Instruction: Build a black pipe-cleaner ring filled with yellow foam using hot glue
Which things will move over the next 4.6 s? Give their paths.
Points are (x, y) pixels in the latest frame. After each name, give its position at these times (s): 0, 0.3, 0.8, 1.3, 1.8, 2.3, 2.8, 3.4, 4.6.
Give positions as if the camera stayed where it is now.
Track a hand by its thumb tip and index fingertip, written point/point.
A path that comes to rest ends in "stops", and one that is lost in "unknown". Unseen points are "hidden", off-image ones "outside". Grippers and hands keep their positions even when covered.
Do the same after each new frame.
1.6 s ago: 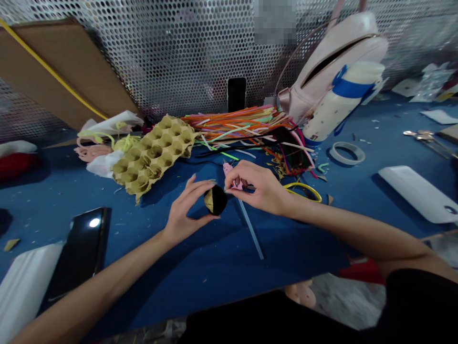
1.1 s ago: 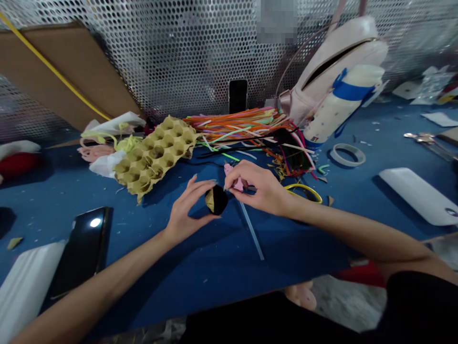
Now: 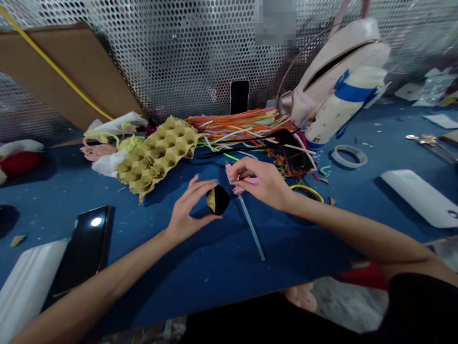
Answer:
right hand: (232, 182)/(233, 180) (234, 180)/(235, 178) (229, 191)/(227, 192) (230, 191)/(225, 191) (230, 189)/(230, 189) (231, 189)/(232, 190) (233, 187)/(233, 191) (245, 194)/(245, 196) (246, 198)/(245, 197)

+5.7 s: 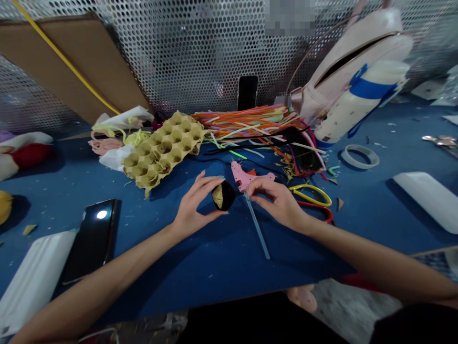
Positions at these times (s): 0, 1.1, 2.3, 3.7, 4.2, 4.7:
left hand: (229, 211)/(225, 181) (228, 211)/(225, 180) (228, 211)/(226, 184) (223, 203)/(228, 184) stops
right hand: (249, 196)/(249, 197) (250, 198)/(255, 200) (247, 206)/(248, 191) (255, 216)/(248, 220) stops

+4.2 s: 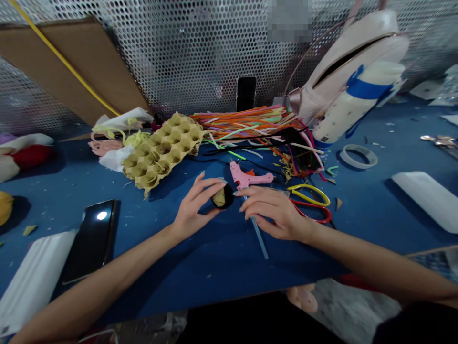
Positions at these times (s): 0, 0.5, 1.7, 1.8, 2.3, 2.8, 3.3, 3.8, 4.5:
black pipe-cleaner-wrapped yellow craft piece: (223, 197) (222, 198) (220, 194) (219, 193) (222, 197) (222, 197) (218, 197) (213, 191) (214, 192)
left hand: (222, 204)/(226, 185) (222, 206)/(227, 187) (222, 204)/(222, 181) (221, 204)/(219, 180) (224, 208)/(221, 182) (225, 209)/(223, 184) (225, 217)/(219, 182) (223, 206)/(208, 179) (222, 203)/(213, 180)
right hand: (252, 214)/(247, 220) (250, 216)/(247, 221) (255, 210)/(250, 218) (257, 208)/(251, 217) (253, 215)/(248, 221) (250, 215)/(247, 216) (243, 217)/(248, 212) (242, 221)/(246, 216) (243, 215)/(244, 217)

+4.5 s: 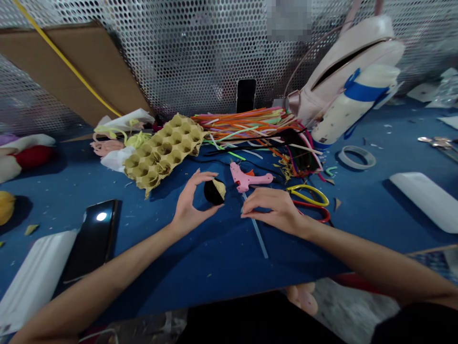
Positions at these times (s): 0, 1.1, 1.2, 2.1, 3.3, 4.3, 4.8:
black pipe-cleaner-wrapped yellow craft piece: (215, 192) (210, 185) (212, 187) (202, 173) (200, 177) (206, 182) (205, 185)
left hand: (222, 203)/(214, 180) (214, 193)/(203, 173) (216, 195)/(206, 173) (209, 183)/(197, 163) (207, 186)/(200, 166) (209, 189)/(207, 170) (209, 191)/(203, 174)
right hand: (243, 215)/(244, 216) (226, 149)/(223, 148) (227, 145)/(224, 146) (238, 125)/(231, 126) (218, 158)/(222, 162) (213, 170)/(217, 173) (214, 174)/(213, 176)

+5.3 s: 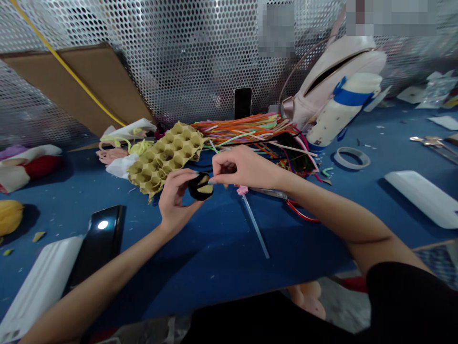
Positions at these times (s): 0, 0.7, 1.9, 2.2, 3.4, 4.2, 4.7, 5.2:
black pipe-cleaner-wrapped yellow craft piece: (201, 187) (201, 189) (186, 176) (185, 177) (197, 180) (194, 183) (188, 175) (185, 172)
long black pipe cleaner: (224, 171) (223, 173) (206, 173) (206, 175) (216, 168) (213, 178) (212, 179) (220, 207)
left hand: (209, 194)/(197, 177) (208, 194)/(197, 171) (201, 188)/(183, 159) (201, 191)/(183, 160) (206, 190)/(194, 168) (206, 191)/(190, 170) (201, 187)/(186, 167) (181, 172)/(196, 176)
right hand: (210, 182)/(222, 181) (207, 187)/(224, 184) (209, 178)/(214, 185) (207, 185)/(213, 191) (224, 164)/(218, 168) (224, 181)/(217, 187) (212, 189)/(212, 193) (201, 189)/(201, 200)

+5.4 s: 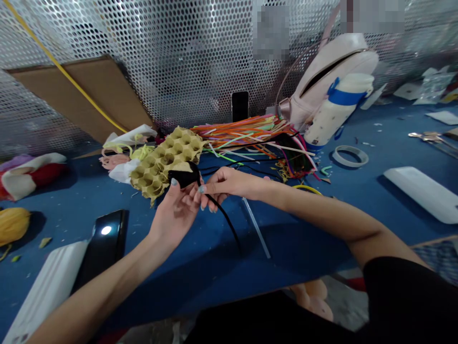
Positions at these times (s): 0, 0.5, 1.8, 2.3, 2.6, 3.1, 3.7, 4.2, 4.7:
black pipe-cleaner-wrapped yellow craft piece: (183, 175) (182, 172) (200, 183) (200, 183) (201, 184) (204, 187) (212, 191) (208, 187) (213, 192)
pink hot glue gun with glue stick: (243, 185) (243, 185) (243, 185) (240, 183) (244, 182) (251, 166) (253, 170) (257, 178) hidden
long black pipe cleaner: (218, 205) (230, 178) (223, 167) (222, 169) (223, 170) (225, 169) (231, 175) stops
left hand: (176, 174)/(199, 182) (191, 179)/(185, 169) (208, 191)/(196, 178) (209, 192)/(197, 177) (209, 192)/(196, 177) (212, 196)/(201, 179) (219, 199)/(211, 188) (215, 198)/(206, 181) (218, 202)/(213, 183)
right hand: (197, 194)/(204, 206) (211, 171)/(211, 182) (250, 171)/(245, 164) (256, 181)/(249, 176) (256, 184)/(251, 177) (253, 179)/(255, 179) (257, 180)/(263, 182) (264, 189)/(262, 187) unknown

